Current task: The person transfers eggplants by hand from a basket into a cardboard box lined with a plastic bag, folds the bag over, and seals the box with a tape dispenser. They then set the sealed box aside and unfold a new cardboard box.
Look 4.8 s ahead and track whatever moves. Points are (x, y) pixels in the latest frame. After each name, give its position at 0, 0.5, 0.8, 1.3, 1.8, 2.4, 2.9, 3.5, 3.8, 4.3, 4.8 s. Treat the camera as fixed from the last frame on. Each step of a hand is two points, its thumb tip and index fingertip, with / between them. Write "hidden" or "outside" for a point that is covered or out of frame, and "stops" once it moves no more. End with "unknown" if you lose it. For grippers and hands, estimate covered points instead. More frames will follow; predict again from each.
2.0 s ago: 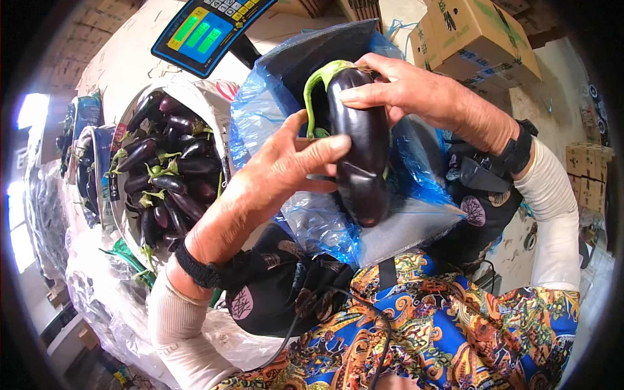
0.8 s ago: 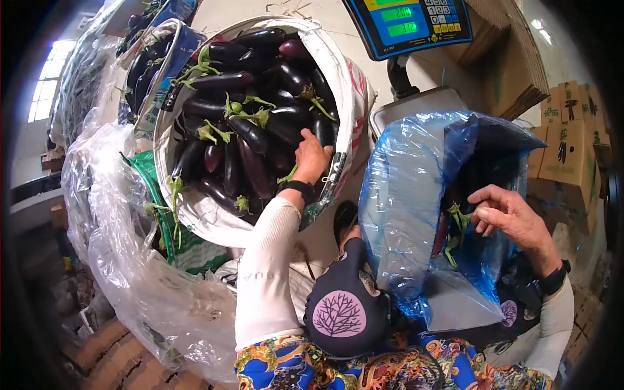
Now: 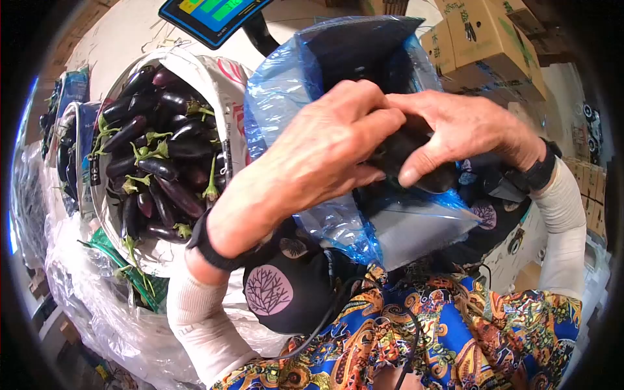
dark eggplant with long stem: (414, 158) (407, 186) (412, 170) (411, 171) (410, 166) stops
long dark eggplant: (188, 148) (188, 148) (188, 148) (192, 152) (329, 168) (376, 170) (383, 170) stops
glossy dark eggplant: hidden hidden hidden hidden hidden hidden (187, 132) (174, 137) (383, 171) (367, 192) (373, 187)
left hand: (365, 164)/(406, 120) (157, 153)/(157, 136) (150, 158)/(145, 147) (171, 168)/(167, 147) (236, 173)/(255, 89) (361, 140)/(366, 124) (177, 144)/(171, 129) (180, 169)/(169, 152) (315, 145)/(369, 107) (148, 193)/(148, 190) (181, 184)/(168, 193)
right hand: (402, 178)/(373, 127) (408, 187)/(400, 146) (397, 166)/(398, 138) (393, 154)/(390, 131) (399, 151)/(398, 136) (388, 152)/(390, 137) (381, 145)/(395, 123) (390, 84)/(395, 69) (373, 182)/(373, 168) (370, 193)/(379, 178) (359, 164)/(364, 138)

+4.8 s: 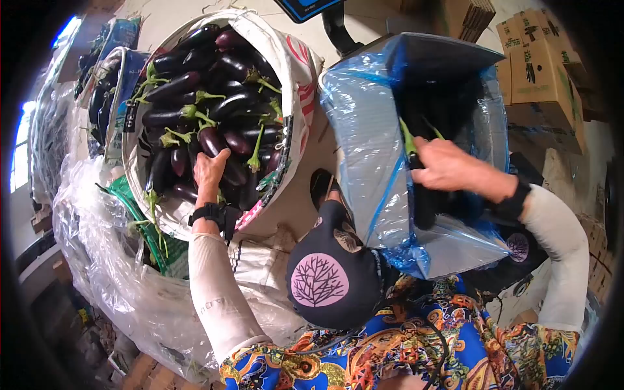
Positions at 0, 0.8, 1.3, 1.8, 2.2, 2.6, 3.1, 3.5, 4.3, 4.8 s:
glossy dark eggplant: (423, 198) (412, 190) (412, 190) (412, 190) (412, 190) (412, 190) (412, 190) (412, 190) (412, 190) hidden
reddish purple eggplant: (222, 156) (395, 132) (461, 146) (451, 154) (462, 151) (460, 159) stops
large dark purple eggplant: hidden hidden hidden hidden hidden (159, 119) (159, 119) (199, 118) (165, 97) (466, 105)
left hand: (225, 150)/(207, 157) (386, 176)/(378, 68) (453, 126)/(474, 118) (452, 137)/(469, 131) (457, 130)/(472, 113) (298, 104)/(298, 89) (209, 108)/(211, 116) (243, 128)/(249, 136) (151, 84)/(164, 85) (469, 130)/(432, 103)
right hand: (416, 173)/(423, 150) (484, 88)/(494, 91) (480, 118)/(485, 84) (477, 112)/(482, 84) (483, 110)/(493, 95) (463, 139)/(456, 123) (454, 142)/(444, 121) (454, 141)/(443, 119) (460, 138)/(454, 121) (468, 144)/(460, 123)

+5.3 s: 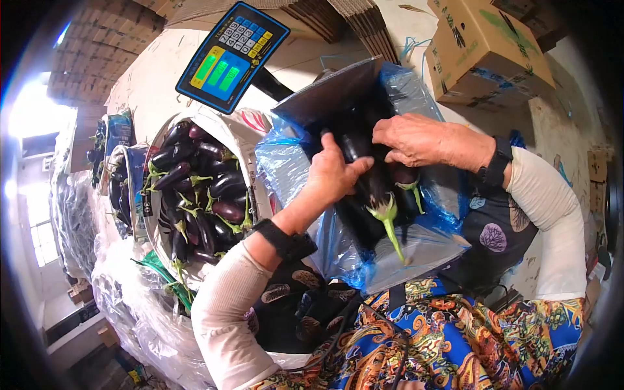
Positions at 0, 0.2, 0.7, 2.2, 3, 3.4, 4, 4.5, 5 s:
large dark purple eggplant: (369, 171) (371, 172) (363, 152) (367, 164) (152, 219) (166, 205) stops
dark eggplant with long stem: hidden hidden (240, 247) (240, 247) (240, 247) (247, 245) (326, 165) (353, 149) (358, 147)
left hand: (366, 164)/(328, 139) (368, 170)/(342, 127) (382, 201)/(364, 142) (390, 211)/(400, 195) (154, 212)/(142, 200) (257, 236)/(244, 234) (330, 200)/(340, 190) (352, 200)/(361, 186) (213, 234)/(202, 237)
right hand: (394, 161)/(384, 145) (395, 176)/(385, 150) (396, 189)/(390, 167) (402, 156)/(393, 144) (387, 150)/(373, 138) (386, 148)/(367, 133) (387, 147)/(379, 134) (381, 156)/(364, 139) (353, 144)/(360, 130)

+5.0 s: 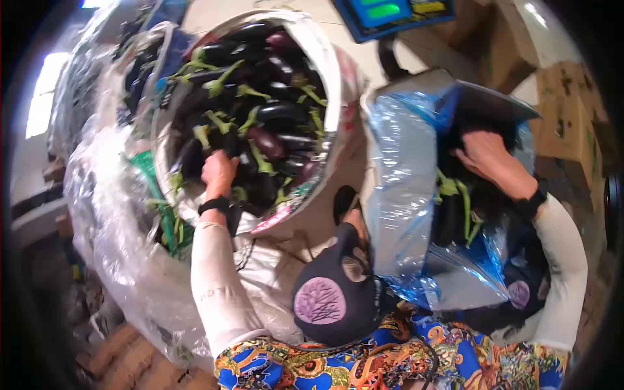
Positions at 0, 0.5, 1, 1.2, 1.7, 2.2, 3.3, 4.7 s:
slender dark eggplant: (228, 148) (313, 139) (462, 183) (468, 189) (458, 184) (497, 173) (497, 173) (271, 134)
left hand: (237, 161)/(221, 159) (326, 160)/(319, 120) (449, 169)/(461, 165) (458, 184)/(471, 177) (448, 188)/(455, 181) (474, 186)/(495, 166) (445, 139)/(458, 122) (291, 144)/(300, 109)
right hand: (457, 156)/(468, 147) (460, 159)/(472, 155) (467, 165)/(464, 144) (472, 174)/(468, 146) (473, 185)/(465, 162) (537, 172)/(537, 153) (542, 152)/(541, 143) (542, 156)/(543, 142)

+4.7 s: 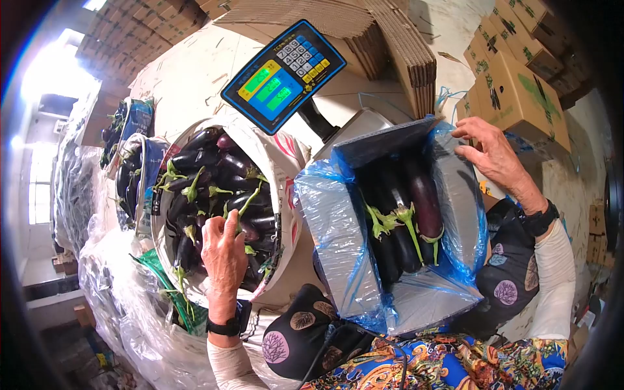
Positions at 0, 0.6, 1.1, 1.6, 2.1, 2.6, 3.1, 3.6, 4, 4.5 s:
slender dark eggplant: (225, 232) (237, 226) hidden hidden hidden hidden hidden hidden hidden hidden
blue plastic liner bag: (392, 226) (392, 226) (392, 226) (403, 227) (422, 238) (411, 240) (413, 251) (403, 259) (398, 250) (423, 233)
left hand: (240, 236)/(235, 212) (250, 228)/(254, 211) (306, 160)/(303, 139) (319, 141)/(323, 139) (356, 173)/(362, 166) (342, 220)/(336, 196) (353, 290)/(351, 285) (398, 249)/(402, 242) (393, 298)/(401, 289) (397, 172)/(409, 142)
right hand: (461, 151)/(459, 136) (461, 146)/(459, 132) (447, 121)/(437, 114) (433, 117)/(431, 116) (456, 163)/(460, 158) (465, 170)/(468, 150) (490, 268)/(493, 259) (430, 283)/(432, 252) (460, 207)/(460, 200) (517, 159)/(519, 154)

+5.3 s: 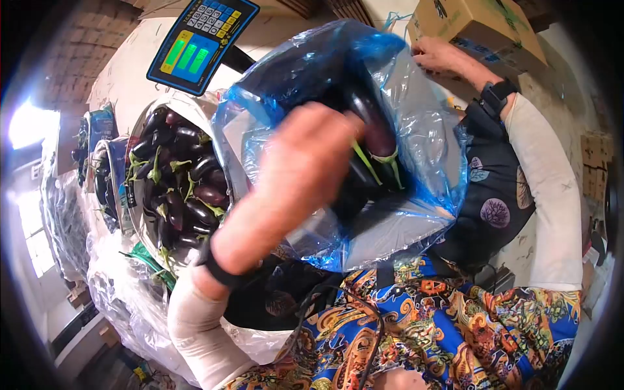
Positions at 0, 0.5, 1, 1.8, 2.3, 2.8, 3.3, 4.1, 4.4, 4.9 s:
reddish purple eggplant: (373, 125) (373, 125) (372, 123) (112, 210) (124, 234) (186, 154) stops
dark eggplant with long stem: (337, 125) (340, 134) (333, 131) (333, 131) (330, 125) (351, 119) (357, 109) (351, 110) hidden hidden
small dark eggplant: hidden hidden hidden hidden hidden hidden (209, 219) (201, 232) (336, 151) (333, 136)
left hand: (336, 143)/(356, 126) (373, 195)/(374, 189) (361, 95)/(335, 88) (59, 231)/(63, 194) (134, 229)/(110, 219) (183, 215)/(180, 218) (202, 204)/(203, 210) (213, 250)/(194, 209) (309, 139)/(338, 118) (334, 157)/(344, 137)
right hand: (404, 59)/(416, 63) (378, 96)/(376, 85) (384, 89)/(374, 72) (389, 93)/(366, 65) (332, 139)/(347, 110) (356, 136)/(355, 89) (363, 126)/(359, 84) (359, 115)/(341, 78) (358, 108)/(343, 87) (357, 127)/(325, 96)

